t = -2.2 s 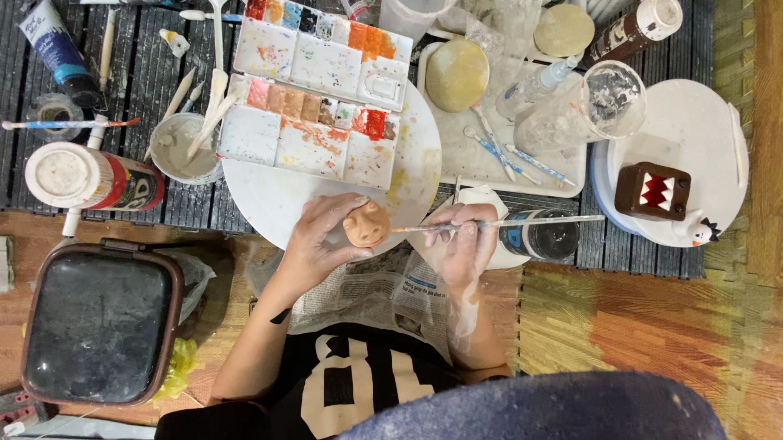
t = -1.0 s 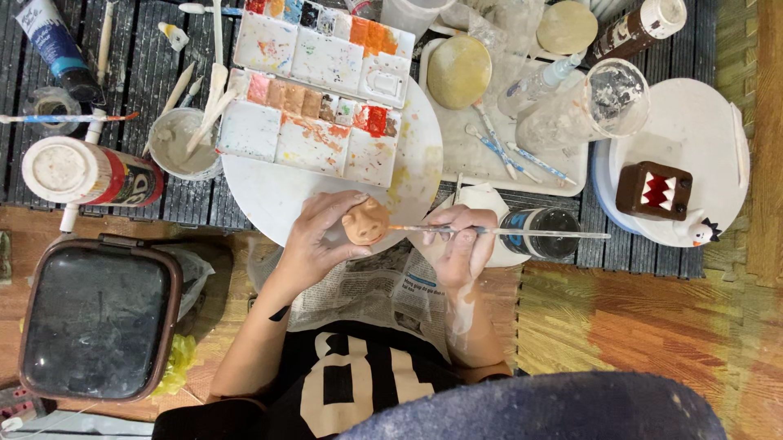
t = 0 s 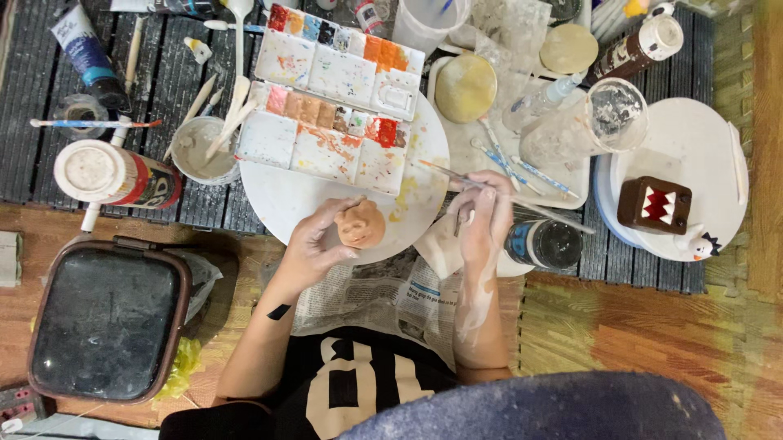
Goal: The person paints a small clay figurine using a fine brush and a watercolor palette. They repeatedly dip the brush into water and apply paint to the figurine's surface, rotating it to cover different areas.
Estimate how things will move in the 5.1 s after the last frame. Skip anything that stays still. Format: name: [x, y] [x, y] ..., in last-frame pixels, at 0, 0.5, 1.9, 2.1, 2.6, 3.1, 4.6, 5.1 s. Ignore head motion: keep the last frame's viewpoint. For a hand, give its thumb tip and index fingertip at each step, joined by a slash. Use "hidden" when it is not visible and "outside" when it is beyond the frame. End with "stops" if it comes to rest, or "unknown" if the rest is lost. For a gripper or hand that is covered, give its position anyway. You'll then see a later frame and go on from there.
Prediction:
small tan clay figurine: [361, 225] [360, 217] [354, 208] [354, 208] [354, 210] stops
fine paintbrush with clear handle: [504, 196] [453, 163] [466, 204] [457, 202] [459, 202] [451, 203] [481, 199] [483, 235]
left hand: [360, 257]/[358, 201] [363, 249]/[353, 195] [362, 237]/[346, 186] [363, 237]/[345, 186] [363, 239]/[345, 188] [363, 240]/[346, 189] [364, 244]/[347, 191] [367, 246]/[348, 191]
right hand: [488, 187]/[476, 179] [431, 157]/[426, 149] [483, 197]/[468, 195] [465, 197]/[452, 195] [457, 198]/[446, 196] [455, 199]/[443, 195] [488, 197]/[516, 183] [499, 242]/[491, 229]

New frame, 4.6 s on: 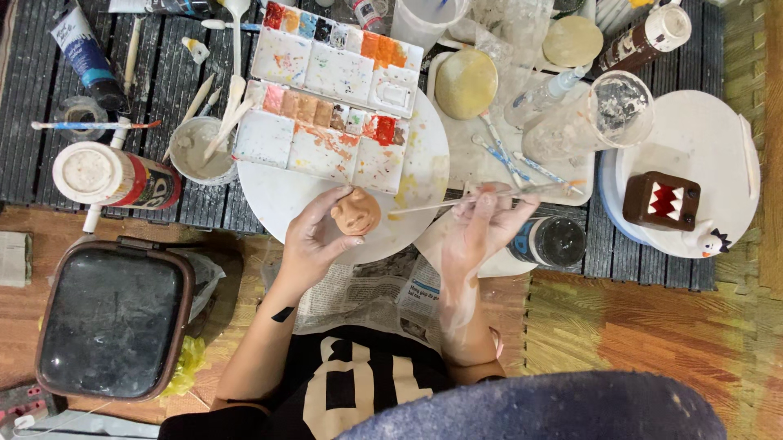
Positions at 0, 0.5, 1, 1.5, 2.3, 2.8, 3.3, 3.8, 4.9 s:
fine paintbrush with clear handle: [483, 199] [485, 236] [484, 239] [481, 253] [491, 220] [488, 249] [508, 223] [489, 240] [499, 231]
right hand: [490, 197]/[519, 182] [502, 243]/[493, 230] [499, 245]/[496, 233] [485, 257]/[478, 241] [508, 222]/[501, 210] [484, 246]/[482, 235] [518, 226]/[504, 212] [493, 241]/[484, 228] [496, 233]/[481, 221]

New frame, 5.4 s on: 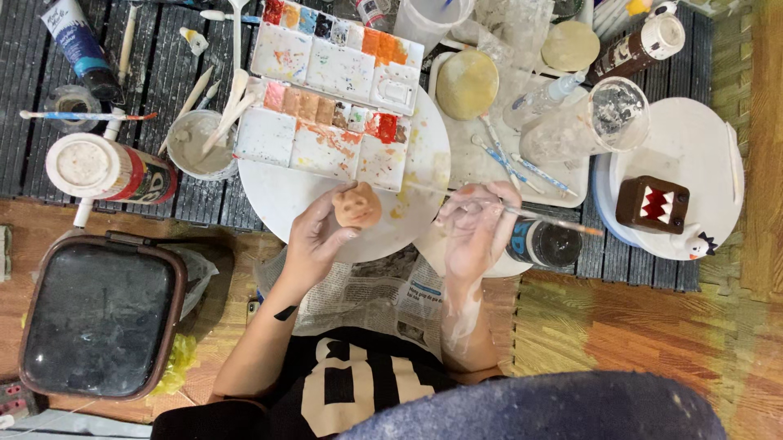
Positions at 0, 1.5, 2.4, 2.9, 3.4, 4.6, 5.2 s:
small tan clay figurine: [356, 207] [327, 193] [331, 192] [329, 192] [318, 190] [306, 189] [297, 172]
fine paintbrush with clear handle: [504, 208] [411, 209] [424, 206] [427, 203] [421, 200] outside [418, 13]
left hand: [360, 232]/[346, 185] [304, 205]/[314, 168] [315, 206]/[315, 166] [313, 204]/[312, 165] [295, 202]/[305, 163] [285, 204]/[296, 169] [278, 186]/[286, 156]
right hand: [497, 208]/[493, 186] [396, 205]/[395, 204] [403, 203]/[396, 199] [408, 198]/[401, 197] [411, 198]/[407, 194] outside [420, 22]/[415, 2]

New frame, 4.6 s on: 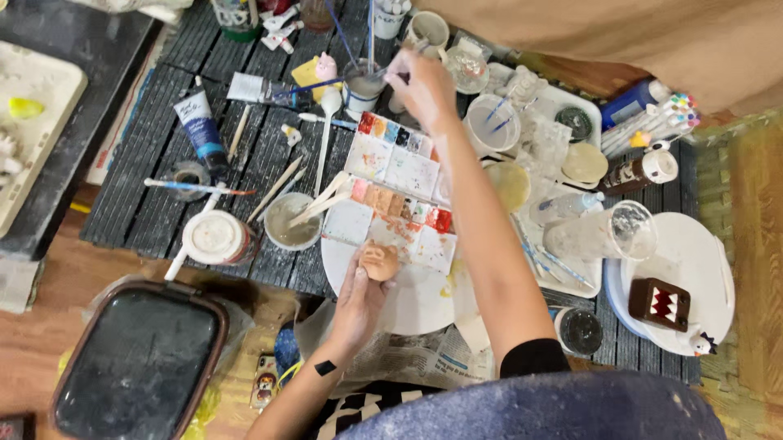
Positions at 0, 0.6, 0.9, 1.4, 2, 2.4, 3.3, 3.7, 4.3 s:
small tan clay figurine: [378, 260] [373, 245] [373, 247] [380, 249] stops
fine paintbrush with clear handle: [401, 67] [495, 149] [452, 251] [460, 266] [463, 263] [459, 269] [465, 262] [459, 265] [455, 264]
left hand: [362, 270]/[369, 244] [357, 255]/[364, 233] [365, 260]/[362, 232] [375, 265]/[363, 230] [377, 264]/[365, 229] [374, 265]/[364, 230] [362, 258]/[369, 233] stops
right hand: [388, 80]/[396, 75] [497, 155]/[491, 142] [462, 256]/[453, 249] [453, 257]/[442, 256] [444, 259]/[441, 255] [439, 263]/[440, 257] [434, 253]/[430, 250] [423, 258]/[422, 254] [421, 258]/[422, 253]

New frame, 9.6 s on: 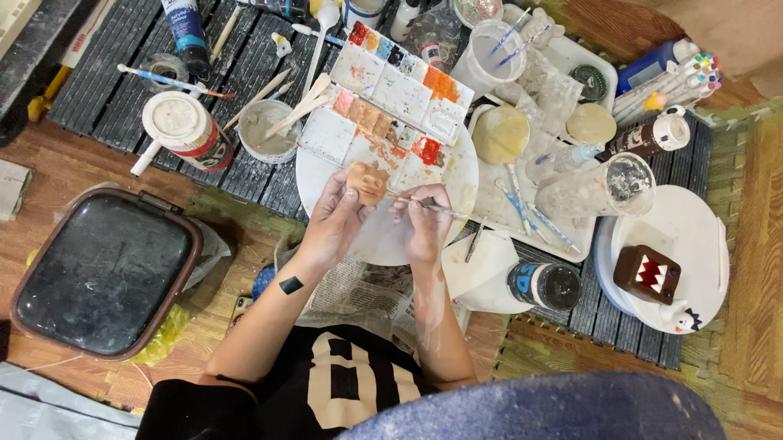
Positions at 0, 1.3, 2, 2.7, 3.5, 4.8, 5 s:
fine paintbrush with clear handle: [448, 210] [448, 218] [447, 216] [451, 217] [425, 233] [422, 238] [423, 240]
right hand: [411, 200]/[414, 197] [411, 208]/[416, 203] [410, 204]/[414, 201] [412, 206]/[414, 202] [387, 209]/[406, 196] [384, 207]/[397, 201] [385, 207]/[396, 201]

